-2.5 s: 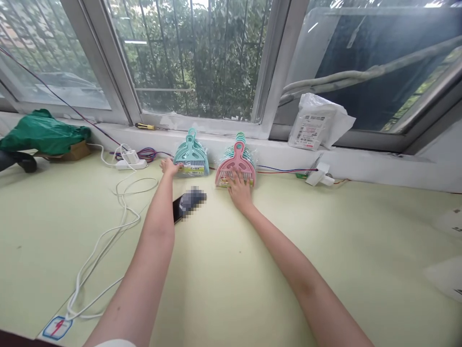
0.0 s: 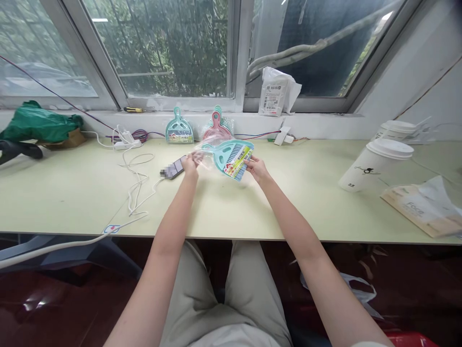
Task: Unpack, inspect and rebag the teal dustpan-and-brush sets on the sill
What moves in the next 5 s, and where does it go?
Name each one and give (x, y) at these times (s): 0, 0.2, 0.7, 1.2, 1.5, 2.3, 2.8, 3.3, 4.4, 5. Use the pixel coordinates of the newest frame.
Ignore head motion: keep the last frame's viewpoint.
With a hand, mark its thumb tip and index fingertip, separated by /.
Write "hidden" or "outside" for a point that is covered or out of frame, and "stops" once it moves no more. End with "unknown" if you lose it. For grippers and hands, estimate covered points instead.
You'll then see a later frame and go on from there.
teal dustpan: (232, 157) (241, 157) (234, 158) (231, 165) (239, 158) (228, 146) (229, 178) (251, 185) (242, 171) (218, 160)
teal brush with blue bristles: (230, 156) (239, 157) (233, 159) (230, 165) (238, 164) (245, 161) (268, 177) (249, 183) (240, 169) (216, 159)
clear plastic bag: (207, 154) (172, 158) (180, 158) stops
yellow-green label card: (238, 162) (246, 162) (238, 163) (280, 161) (280, 161) (280, 161) (280, 161) (280, 161) (280, 161) (253, 171)
left hand: (191, 154)/(195, 151) (159, 158)/(157, 155) (223, 158)/(219, 153) (218, 157)/(222, 157) (234, 159)/(236, 151) (215, 154)/(221, 144) (214, 169)/(213, 172) (234, 174)/(234, 181) (240, 170)/(236, 159) (211, 161)/(206, 159)
right hand: (243, 161)/(245, 156) (250, 162)/(251, 156) (243, 163)/(244, 160) (263, 158)/(256, 162) (237, 159)/(239, 156) (245, 149)/(248, 152) (260, 173)/(265, 169) (243, 173)/(244, 171) (243, 157)/(243, 158) (265, 169)/(258, 170)

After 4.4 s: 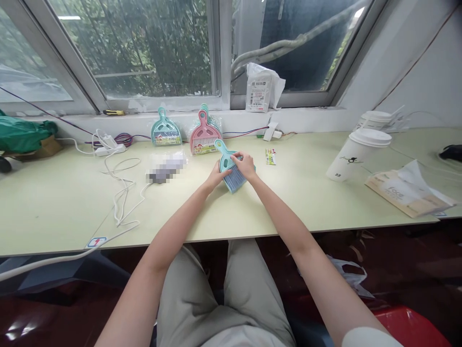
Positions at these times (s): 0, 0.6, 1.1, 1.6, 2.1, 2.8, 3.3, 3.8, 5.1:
teal dustpan: (232, 170) (207, 160) (211, 160) (218, 161) (220, 158) (234, 150) (234, 158) (232, 166) (224, 155)
teal brush with blue bristles: (230, 168) (205, 159) (210, 159) (215, 159) (218, 156) (232, 148) (231, 158) (229, 166) (222, 153)
clear plastic bag: (168, 161) (168, 161) (168, 161) (168, 161) (168, 161) (179, 166) (193, 169) (194, 166) (200, 140)
yellow-green label card: (271, 156) (244, 169) (240, 164) (222, 168) (224, 164) (238, 155) (239, 162) (237, 167) (228, 159)
left hand: (231, 168)/(225, 157) (200, 161)/(195, 159) (209, 162)/(201, 161) (219, 163)/(209, 158) (220, 168)/(212, 155) (191, 174)/(198, 169) (208, 173)/(211, 169) (198, 173)/(200, 162) (199, 156)/(183, 155)
right hand: (233, 155)/(233, 156) (255, 166)/(248, 167) (243, 162)/(241, 161) (221, 170)/(221, 159) (228, 160)/(233, 157) (241, 156)/(244, 152) (243, 160)/(244, 156) (242, 165)/(241, 162) (231, 160)/(235, 157)

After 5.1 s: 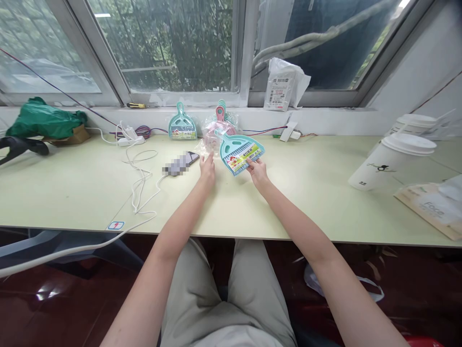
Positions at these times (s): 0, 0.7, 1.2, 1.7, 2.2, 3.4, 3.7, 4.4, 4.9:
teal dustpan: (239, 152) (236, 156) (242, 151) (241, 149) (238, 151) (243, 147) (246, 141) (241, 142) (238, 141)
teal brush with blue bristles: (238, 150) (234, 154) (241, 149) (240, 147) (237, 149) (240, 145) (244, 139) (239, 141) (237, 138)
clear plastic bag: (217, 136) (212, 123) (223, 137) (226, 137) (227, 140) (234, 137) (239, 136) (235, 137) (235, 135)
left hand: (213, 152)/(198, 150) (207, 145)/(203, 141) (220, 150)/(227, 155) (228, 152)/(233, 153) (230, 153)/(231, 151) (235, 153)/(243, 154) (234, 149)/(242, 150) unknown
right hand: (246, 158)/(250, 156) (244, 159)/(246, 156) (249, 157)/(252, 155) (246, 155)/(248, 154) (244, 155)/(245, 154) (249, 151)/(253, 147) (250, 147)/(257, 144) (254, 149)/(255, 149) (248, 149)/(250, 148)

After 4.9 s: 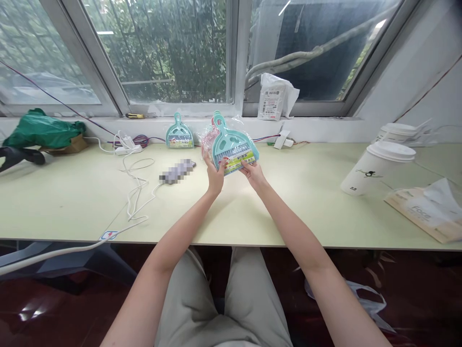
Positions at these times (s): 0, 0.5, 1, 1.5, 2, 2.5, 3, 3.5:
teal dustpan: (233, 149) (235, 150) (216, 151) (230, 161) (235, 162) (237, 156) (217, 153) (215, 141)
teal brush with blue bristles: (232, 147) (234, 147) (215, 148) (230, 158) (234, 160) (237, 154) (216, 151) (214, 139)
clear plastic bag: (229, 145) (234, 149) (217, 154) (230, 162) (235, 161) (237, 155) (217, 152) (215, 140)
yellow-green label card: (238, 162) (239, 161) (220, 159) (233, 168) (236, 169) (238, 166) (219, 165) (217, 153)
left hand: (229, 160)/(206, 148) (229, 159)/(225, 149) (209, 160)/(206, 155) (223, 168)/(223, 165) (228, 166)/(221, 153) (226, 163)/(228, 162) (206, 163)/(205, 161) unknown
right hand: (242, 158)/(245, 156) (243, 158)/(248, 155) (240, 170)/(242, 157) (248, 161)/(244, 162) (248, 166)/(251, 160) (250, 165)/(257, 161) (229, 160)/(231, 155) (229, 152)/(234, 139)

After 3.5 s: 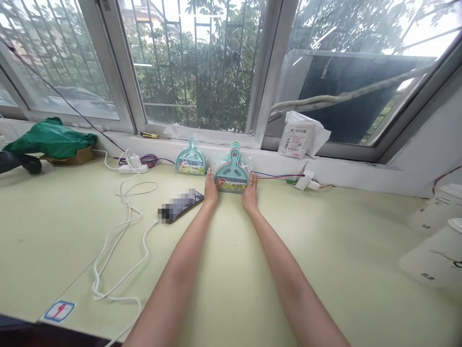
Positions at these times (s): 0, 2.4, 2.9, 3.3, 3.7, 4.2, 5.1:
teal dustpan: (191, 161) (174, 149) (232, 187) (203, 178) (246, 191) (255, 202) (268, 215)
teal brush with blue bristles: (191, 159) (172, 148) (230, 184) (201, 177) (244, 189) (253, 199) (265, 213)
clear plastic bag: (191, 160) (174, 148) (233, 187) (203, 180) (247, 193) (258, 209) (266, 225)
yellow-green label card: (191, 169) hidden (241, 191) (216, 182) (252, 206) (260, 217) (275, 226)
right hand: (246, 187)/(253, 173) (220, 209)/(217, 210) (251, 225)/(247, 208) (252, 230)/(243, 217) (259, 230)/(251, 214) (276, 217)/(272, 216) (274, 219)/(284, 212)

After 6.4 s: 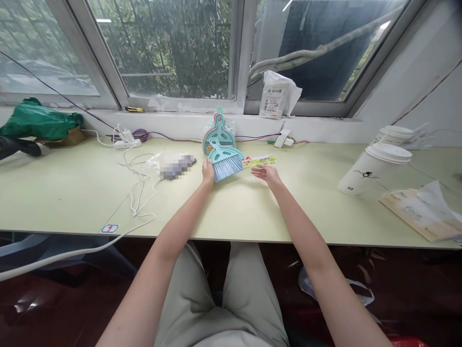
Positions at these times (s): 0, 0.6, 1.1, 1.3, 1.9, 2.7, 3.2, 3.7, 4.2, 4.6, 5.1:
teal dustpan: (226, 161) (251, 160) (250, 163) (250, 163) (253, 155) (222, 170) (226, 185) (225, 178) (262, 191) (260, 195) (254, 192)
teal brush with blue bristles: (225, 162) (249, 164) (249, 167) (249, 169) (259, 157) (259, 172) (263, 185) (269, 183) (260, 189) (259, 193) (253, 191)
yellow-green label card: (258, 161) (274, 165) stops
left hand: (210, 159)/(213, 157) (244, 167)/(244, 155) (240, 168)/(243, 155) (238, 167)/(244, 154) (238, 166)/(248, 157) (210, 163)/(210, 160) (220, 168)/(217, 167) (209, 171)/(207, 177) (250, 184)/(244, 191) (242, 176)/(239, 166) (235, 180)/(241, 180)
right hand: (262, 166)/(257, 165) (249, 161)/(250, 163) (253, 162)/(258, 162) (254, 160)/(259, 162) (254, 158)/(253, 157) (261, 162)/(263, 166) (256, 176)/(261, 175) (265, 176)/(267, 174) (254, 178)/(255, 177) (249, 185)/(253, 183) (245, 181)/(248, 182)

